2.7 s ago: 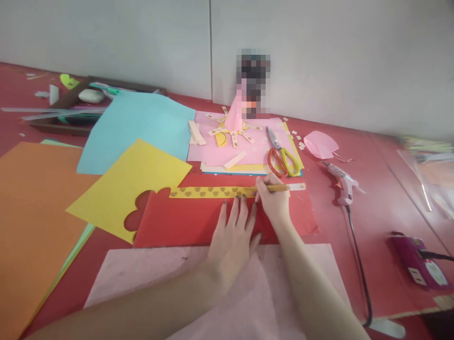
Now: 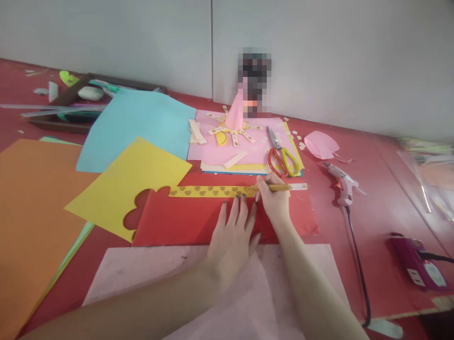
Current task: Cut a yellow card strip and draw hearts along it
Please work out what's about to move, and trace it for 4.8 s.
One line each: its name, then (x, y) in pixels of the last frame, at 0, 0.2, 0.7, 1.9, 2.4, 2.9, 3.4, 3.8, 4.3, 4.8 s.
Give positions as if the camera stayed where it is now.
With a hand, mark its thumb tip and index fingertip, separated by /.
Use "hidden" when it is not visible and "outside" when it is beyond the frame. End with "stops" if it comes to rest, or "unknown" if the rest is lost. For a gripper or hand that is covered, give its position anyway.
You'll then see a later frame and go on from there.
gold marker pen: (277, 187) (275, 188) (276, 189) (278, 188) (278, 188) (277, 188) (278, 188) (279, 187) (277, 188) (289, 183)
right hand: (260, 178)/(265, 189) (258, 178)/(263, 190) (260, 179)/(265, 191) (261, 179)/(265, 190) (261, 180)/(265, 191) (262, 179)/(266, 190) (261, 181)/(267, 191) (261, 180)/(266, 191) (260, 181)/(266, 193) (274, 172)/(279, 185)

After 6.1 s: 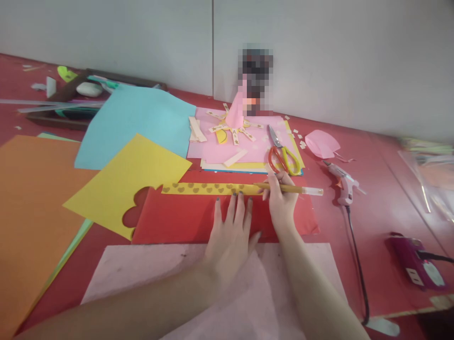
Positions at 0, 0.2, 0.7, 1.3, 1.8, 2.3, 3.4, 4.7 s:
gold marker pen: (291, 189) (287, 188) (279, 186) (278, 188) (276, 188) (275, 187) (275, 186) (281, 185)
right hand: (272, 173)/(273, 188) (268, 174)/(269, 188) (263, 174)/(266, 188) (257, 177)/(266, 191) (258, 179)/(265, 191) (257, 178)/(264, 191) (257, 179)/(264, 190) (260, 176)/(269, 190)

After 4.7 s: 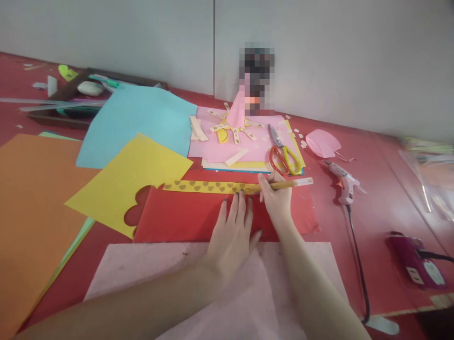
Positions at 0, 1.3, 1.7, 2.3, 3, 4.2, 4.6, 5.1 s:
gold marker pen: (282, 184) (280, 184) (278, 185) (279, 185) (279, 185) (292, 185) (286, 183) (293, 188)
right hand: (262, 175)/(270, 189) (260, 179)/(267, 190) (259, 179)/(266, 190) (259, 180)/(268, 190) (260, 178)/(268, 189) (273, 172)/(278, 186) (268, 172)/(272, 185) (273, 171)/(275, 185)

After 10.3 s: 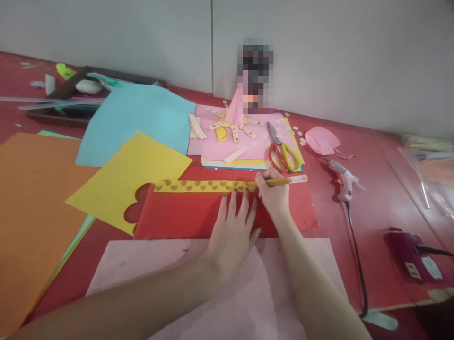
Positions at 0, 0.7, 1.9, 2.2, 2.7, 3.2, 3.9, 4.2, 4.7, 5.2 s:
gold marker pen: (277, 181) (278, 181) (280, 181) (286, 180) (290, 182) (283, 182) (285, 182) (285, 180) (281, 180) (278, 181)
right hand: (259, 175)/(265, 186) (260, 173)/(265, 185) (261, 174)/(267, 185) (266, 170)/(270, 183) (272, 169)/(275, 181) (263, 170)/(270, 185) (278, 166)/(267, 183) (290, 164)/(268, 184) (260, 170)/(267, 184) (259, 174)/(266, 186)

